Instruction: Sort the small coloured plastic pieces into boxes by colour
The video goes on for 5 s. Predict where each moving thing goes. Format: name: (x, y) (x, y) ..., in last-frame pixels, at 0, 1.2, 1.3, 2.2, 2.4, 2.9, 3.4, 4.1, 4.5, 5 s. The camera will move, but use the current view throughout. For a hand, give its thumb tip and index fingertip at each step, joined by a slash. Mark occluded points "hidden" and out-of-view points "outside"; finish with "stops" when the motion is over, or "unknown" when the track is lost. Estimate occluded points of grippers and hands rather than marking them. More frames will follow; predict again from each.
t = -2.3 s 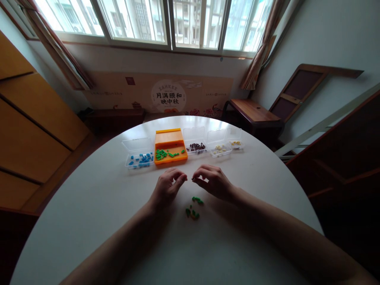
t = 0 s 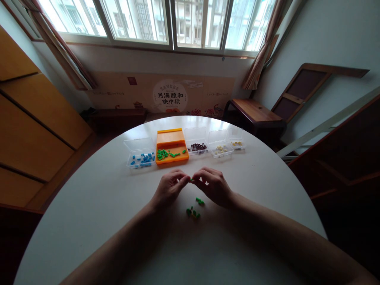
small green plastic piece: hidden hidden hidden hidden hidden (195, 192) (195, 192) (185, 151) hidden hidden
left hand: (192, 177)/(190, 184) (187, 188)/(188, 190) (186, 203)/(189, 202) (187, 199)/(190, 199) (187, 196)/(188, 199) (197, 190)/(192, 193) (190, 178)/(189, 190) (189, 180)/(187, 190) (182, 189)/(188, 186) (187, 198)/(190, 200)
right hand: (194, 181)/(194, 183) (192, 155)/(190, 156) (195, 163)/(194, 164) (194, 198)/(203, 195) (198, 194)/(203, 193) (197, 193)/(199, 197) (196, 191)/(197, 194) (185, 151)/(184, 152) (192, 156)/(189, 156) (199, 169)/(196, 169)

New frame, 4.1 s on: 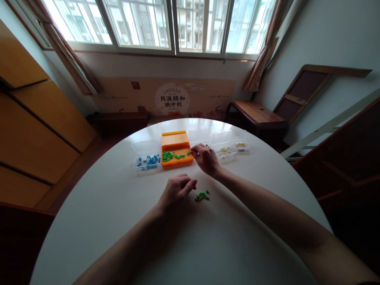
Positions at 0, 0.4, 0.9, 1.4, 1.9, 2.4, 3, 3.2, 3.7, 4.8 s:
small green plastic piece: hidden hidden (198, 198) (197, 183) (196, 182) (196, 179) (190, 152) hidden hidden hidden
small green plastic piece: hidden hidden hidden hidden hidden hidden hidden hidden (200, 194) (197, 177)
left hand: (196, 180)/(195, 190) (190, 189)/(195, 186) (194, 198)/(197, 199) (196, 181)/(195, 185) (195, 180)/(194, 185) (196, 180)/(193, 184) (188, 184)/(193, 182) (189, 192)/(197, 190) (197, 192)/(199, 196) (199, 178)/(197, 178)
right hand: (191, 152)/(190, 153) (198, 157)/(195, 156) (206, 170)/(202, 170) (201, 185)/(198, 186) (200, 181)/(198, 184) (199, 179)/(198, 182) (193, 153)/(190, 151) (201, 163)/(196, 162) (204, 172)/(201, 172) (200, 179)/(197, 180)

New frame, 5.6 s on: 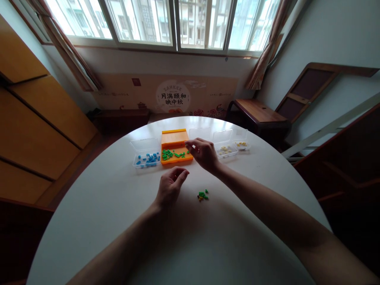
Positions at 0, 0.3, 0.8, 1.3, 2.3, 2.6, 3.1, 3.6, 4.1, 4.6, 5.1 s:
thin green plastic piece: hidden hidden (203, 194) (204, 195) (199, 181) (195, 157) hidden hidden hidden hidden hidden
small green plastic piece: (207, 192) (207, 192) (207, 192) (207, 192) (207, 192) (207, 192) (207, 192) (201, 184) (196, 176) (196, 178) (192, 154)
left hand: (189, 172)/(188, 174) (190, 173)/(189, 176) (195, 195)/(205, 193) (203, 195)/(203, 196) (193, 174)/(189, 185) (192, 175)/(187, 184) (197, 186)/(203, 184) (202, 193)/(203, 194) (196, 176)/(195, 176) (195, 173)/(196, 180) (191, 173)/(192, 182)
right hand: (187, 146)/(184, 145) (192, 151)/(189, 150) (211, 173)/(206, 173) (210, 176)/(206, 176) (203, 180)/(204, 182) (196, 157)/(195, 158) (205, 155)/(204, 154) (210, 164)/(209, 163) (197, 182)/(197, 180) (198, 179)/(197, 179) (193, 156)/(192, 156)

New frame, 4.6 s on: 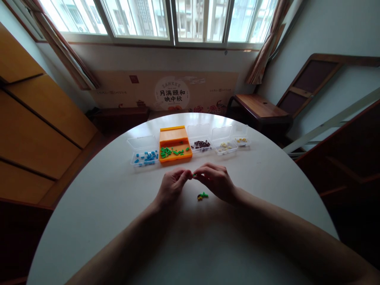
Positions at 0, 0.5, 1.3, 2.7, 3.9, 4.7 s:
small green plastic piece: (193, 176) (190, 151) hidden hidden hidden hidden
small green plastic piece: (204, 194) (204, 194) (202, 195) (194, 179) hidden hidden
left hand: (192, 172)/(193, 178) (188, 171)/(189, 181) (201, 200)/(206, 198) (198, 182)/(190, 179) (199, 194)/(203, 194) (198, 191)/(199, 188)
right hand: (195, 178)/(194, 177) (190, 154)/(190, 154) (206, 163)/(202, 163) (196, 178)/(194, 180) (207, 163)/(204, 162) (208, 191)/(203, 190)

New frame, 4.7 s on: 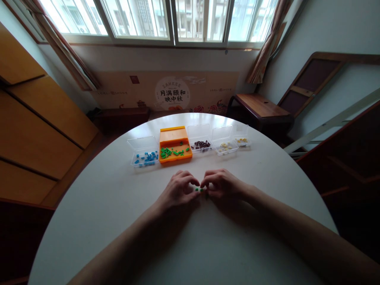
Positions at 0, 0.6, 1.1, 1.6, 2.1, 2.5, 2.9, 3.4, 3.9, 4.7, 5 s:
small green plastic piece: (201, 188) (196, 174) (187, 150) hidden hidden hidden hidden hidden hidden hidden hidden
small green plastic piece: (197, 189) (194, 191) (194, 187) (193, 183) (190, 180) (188, 157) hidden hidden hidden hidden hidden
square green plastic piece: (207, 197) (207, 197) (207, 197) (207, 197) (207, 197) (207, 197) (207, 197) (206, 198) (196, 179) (191, 177) (187, 155)
left hand: (198, 191)/(199, 188) (192, 190)/(196, 191) (195, 192)/(200, 193) (194, 183)/(193, 185) (191, 175)/(189, 182) (193, 180)/(190, 186) (193, 185)/(193, 187) (191, 183)/(194, 185) (193, 184)/(193, 183) (191, 178)/(188, 179) (190, 178)/(185, 181)
right hand: (208, 191)/(203, 191) (199, 173)/(197, 177) (191, 151)/(187, 150) (199, 177)/(195, 174) (193, 179)/(193, 182) (191, 157)/(190, 158) (190, 150)/(188, 149) (212, 196)/(206, 198) (198, 180)/(197, 182) (194, 176)/(193, 179) (188, 157)/(186, 159)

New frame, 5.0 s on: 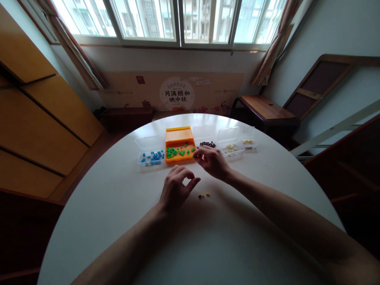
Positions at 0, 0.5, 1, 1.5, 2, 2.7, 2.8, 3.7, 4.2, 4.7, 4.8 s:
small yellow plastic piece: (208, 195) (208, 195) (208, 195) (220, 157) (252, 137) hidden hidden hidden hidden hidden hidden
small yellow plastic piece: (202, 196) (202, 196) (202, 196) (202, 196) (202, 196) (203, 196) (202, 194) (250, 136) hidden hidden hidden
small dark brown plastic piece: (200, 197) (200, 197) (200, 197) (200, 197) (200, 197) (200, 197) (200, 197) (200, 197) (200, 197) (198, 192) (199, 182)
left hand: (198, 177)/(193, 181) (189, 177)/(195, 176) (190, 177)/(196, 177) (191, 176)/(196, 178) (190, 177)/(195, 178) (186, 177)/(193, 177) stops
right hand: (196, 157)/(194, 159) (202, 177)/(198, 173) (212, 192)/(210, 197) (222, 157)/(220, 160) (253, 137)/(251, 137) (206, 195)/(203, 194) (205, 196)/(202, 196) (250, 134)/(250, 136) (219, 169)/(217, 167) (203, 191)/(202, 197) (202, 182)/(201, 186)

